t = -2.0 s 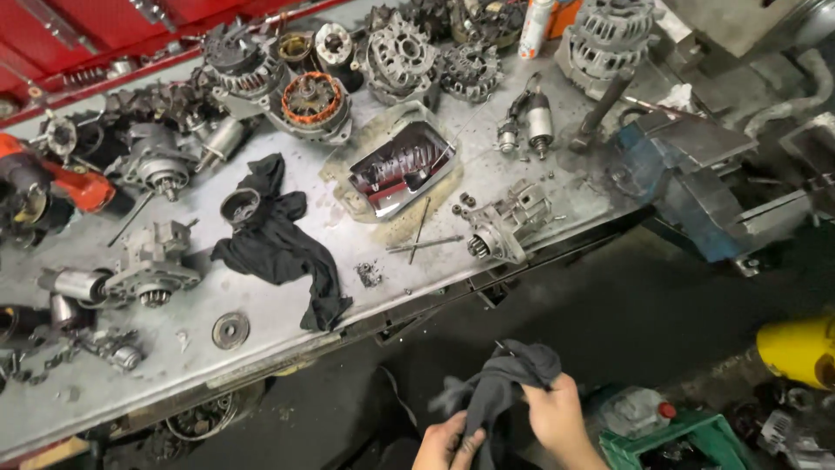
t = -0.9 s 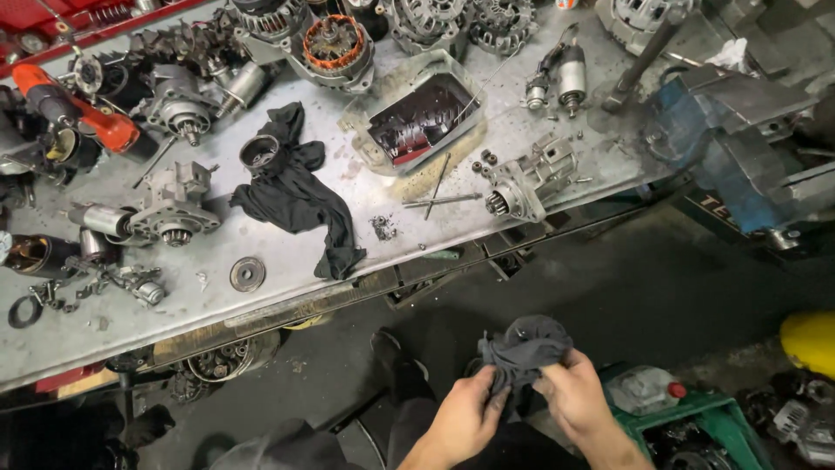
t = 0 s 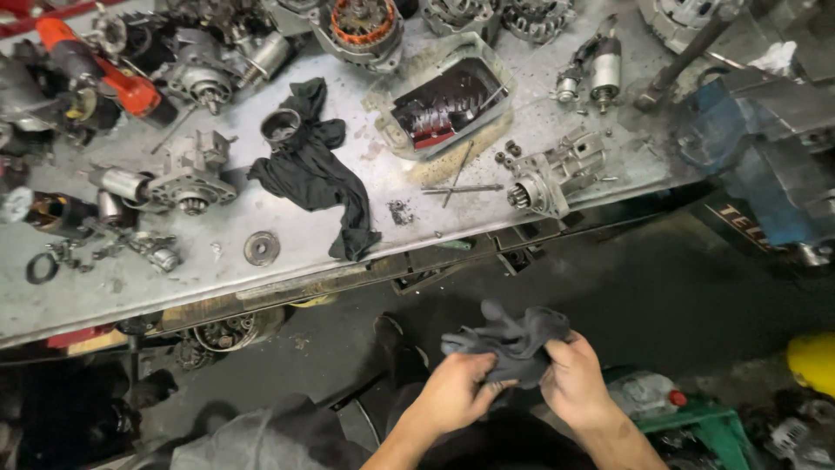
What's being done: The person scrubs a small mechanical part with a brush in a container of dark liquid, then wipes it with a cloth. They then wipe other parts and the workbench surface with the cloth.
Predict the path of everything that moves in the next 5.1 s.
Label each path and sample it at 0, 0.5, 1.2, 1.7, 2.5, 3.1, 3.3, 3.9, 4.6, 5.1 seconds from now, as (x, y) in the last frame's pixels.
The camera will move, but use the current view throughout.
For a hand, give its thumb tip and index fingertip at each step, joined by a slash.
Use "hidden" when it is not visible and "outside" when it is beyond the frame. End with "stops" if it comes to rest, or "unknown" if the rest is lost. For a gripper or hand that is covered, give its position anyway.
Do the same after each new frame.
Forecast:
dark grey wiping rag: (511, 343) (528, 325) (511, 341) (503, 349) (492, 338) (495, 358) (481, 355) (487, 361) (484, 358) (482, 348)
left hand: (507, 384)/(485, 380) (502, 360)/(480, 361) (459, 352)/(459, 338) (434, 326)/(430, 313) (408, 306)/(408, 312) (430, 346)/(427, 351) (426, 345)/(420, 348) (429, 333)/(434, 335) (444, 337)/(448, 337) (462, 350)/(457, 335)
right hand: (537, 335)/(528, 324) (551, 324)/(540, 304) (569, 315)/(554, 302) (537, 379)/(528, 334) (536, 346)/(534, 323) (539, 374)/(538, 345) (517, 396)/(511, 348) (507, 406)/(503, 377) (493, 388)/(493, 356) (488, 403)/(488, 363)

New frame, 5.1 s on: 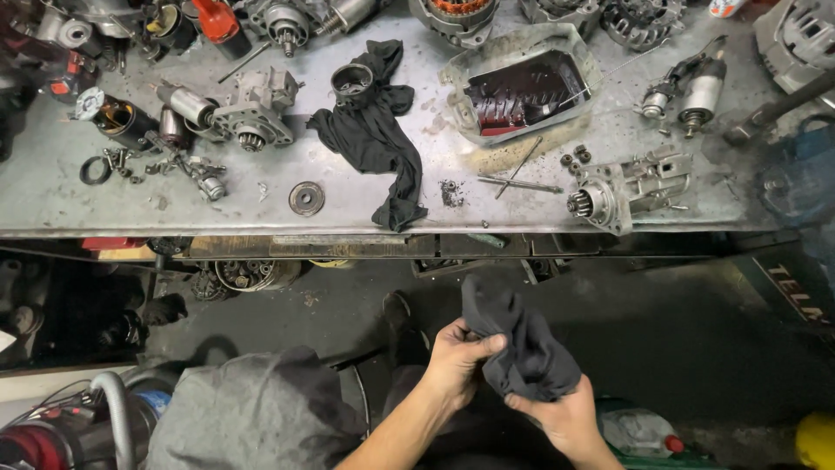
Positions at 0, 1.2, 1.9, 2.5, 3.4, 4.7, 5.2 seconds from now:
dark grey wiping rag: (519, 342) (535, 354) (526, 353) (526, 353) (518, 301) (529, 321) (542, 309)
left hand: (501, 339)/(497, 323) (500, 346)/(487, 358) (514, 375)/(507, 383) (510, 375)/(509, 378) (485, 350)/(484, 344) (474, 384)/(473, 374) (473, 389)/(478, 362)
right hand: (513, 396)/(521, 357) (536, 365)/(538, 328) (521, 348)/(516, 342) (544, 330)/(529, 328) (514, 330)/(516, 308) (578, 293)/(583, 282) (609, 286)/(604, 277)

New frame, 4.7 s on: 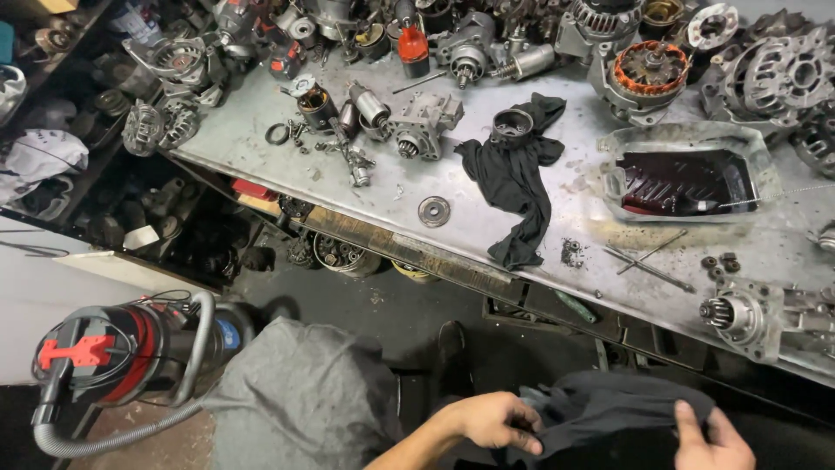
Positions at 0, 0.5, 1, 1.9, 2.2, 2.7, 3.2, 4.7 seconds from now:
dark grey wiping rag: (613, 415) (629, 408) (640, 416) (578, 400) (656, 414) (619, 408) (588, 430) (578, 391)
left hand: (538, 454)/(537, 442) (532, 457)/(543, 431) outside/(546, 444) (543, 457)/(559, 439) (523, 450)/(546, 436) (548, 435)/(532, 416) (522, 389)/(508, 394) (571, 406)/(567, 407)
right hand: (678, 409)/(686, 400) (714, 416)/(710, 404) (724, 421)/(693, 427) (653, 408)/(645, 402) (791, 434)/(772, 436) (705, 421)/(702, 426) outside (592, 424)/(616, 400)

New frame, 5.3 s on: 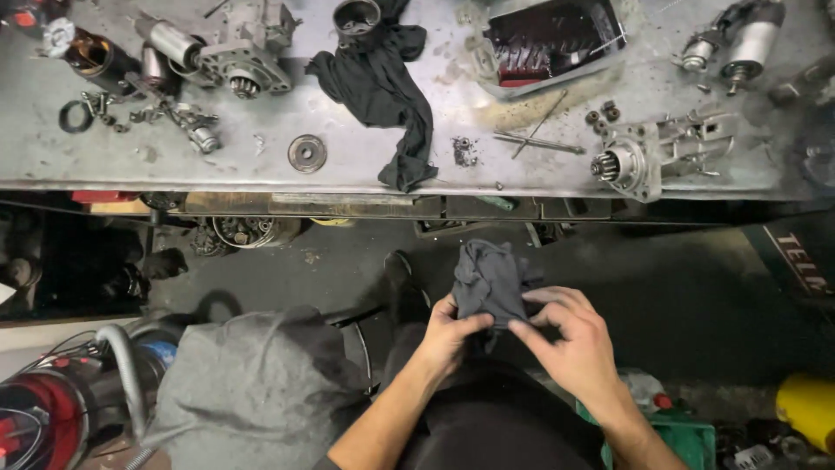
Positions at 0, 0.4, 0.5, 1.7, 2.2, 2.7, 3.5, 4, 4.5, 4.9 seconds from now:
dark grey wiping rag: (489, 285) (497, 310) (493, 310) (462, 287) (499, 310) (505, 319) (511, 312) (508, 313) (473, 299) (514, 309)
long perforated metal bracket: hidden (498, 260) (501, 260) (603, 281) (572, 297) (550, 298) (546, 303) (550, 305) (571, 304) (554, 291)
left hand: (487, 318)/(485, 298) (459, 291)/(492, 289) (479, 304)/(492, 297) (438, 296)/(442, 297) (488, 326)/(490, 315) (501, 318)/(505, 307) (506, 309)/(507, 295) (501, 323)/(507, 309) (473, 318)/(475, 295) (514, 335)/(523, 325)
right hand: (517, 326)/(537, 322) (482, 383)/(497, 371) (490, 368)/(492, 348) (643, 275)/(640, 279) (620, 284)/(615, 285) (586, 291)/(586, 296) (575, 300)/(579, 305) (580, 299)/(586, 306) (604, 295)/(610, 295) (555, 303)/(559, 305)

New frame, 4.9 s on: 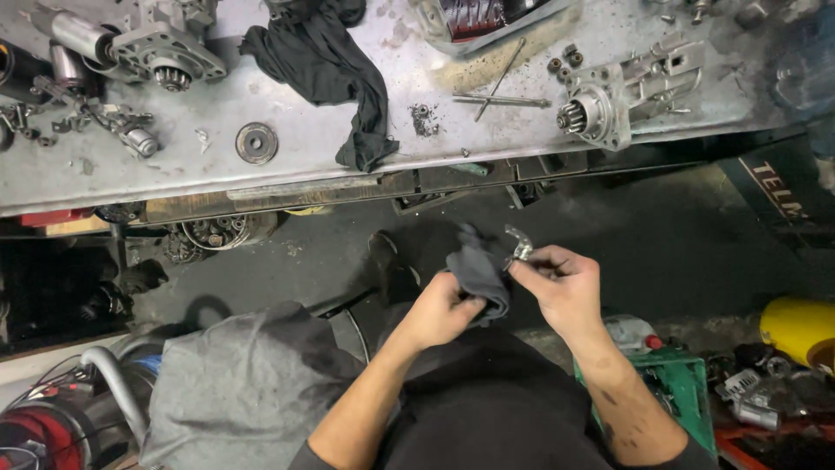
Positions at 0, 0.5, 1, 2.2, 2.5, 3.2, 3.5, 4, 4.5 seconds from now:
dark grey wiping rag: (479, 277) (481, 303) (477, 300) (437, 267) (393, 268) (370, 214) (307, 184) (256, 172) (231, 104)
long perforated metal bracket: (517, 252) (515, 281) (492, 279) (478, 340) (494, 331) (410, 295) (381, 256) (343, 126) (339, 95)
left hand: (481, 302)/(490, 291) (492, 303)/(497, 289) (490, 293)/(497, 296) (413, 275)/(424, 249) (355, 260)/(359, 245) (363, 225)/(369, 198) (301, 195)/(321, 156) (251, 171)/(258, 158) (209, 95)/(188, 90)
right hand: (519, 265)/(524, 266) (538, 269)/(517, 256) (508, 282)/(497, 269) (493, 286)/(478, 294) (491, 269)/(470, 284) (402, 227)/(388, 244) (365, 199)/(358, 215) (345, 68)/(362, 86) (250, 149)/(245, 125)

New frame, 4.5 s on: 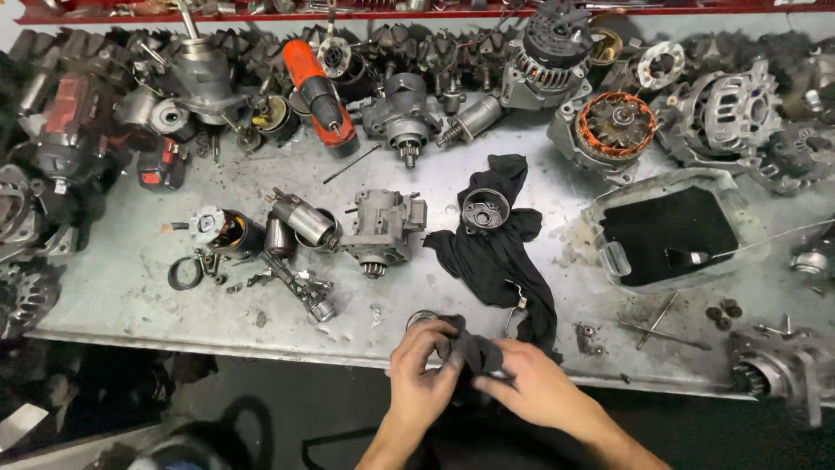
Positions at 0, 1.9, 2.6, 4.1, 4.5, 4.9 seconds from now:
dark grey wiping rag: (470, 359) (681, 442) outside outside outside outside
round metal end cap: (485, 210) (636, 388) outside outside outside outside
left hand: (457, 352)/(442, 348) (647, 458)/(651, 330) outside outside outside outside
right hand: (479, 406)/(468, 370) outside outside outside outside outside

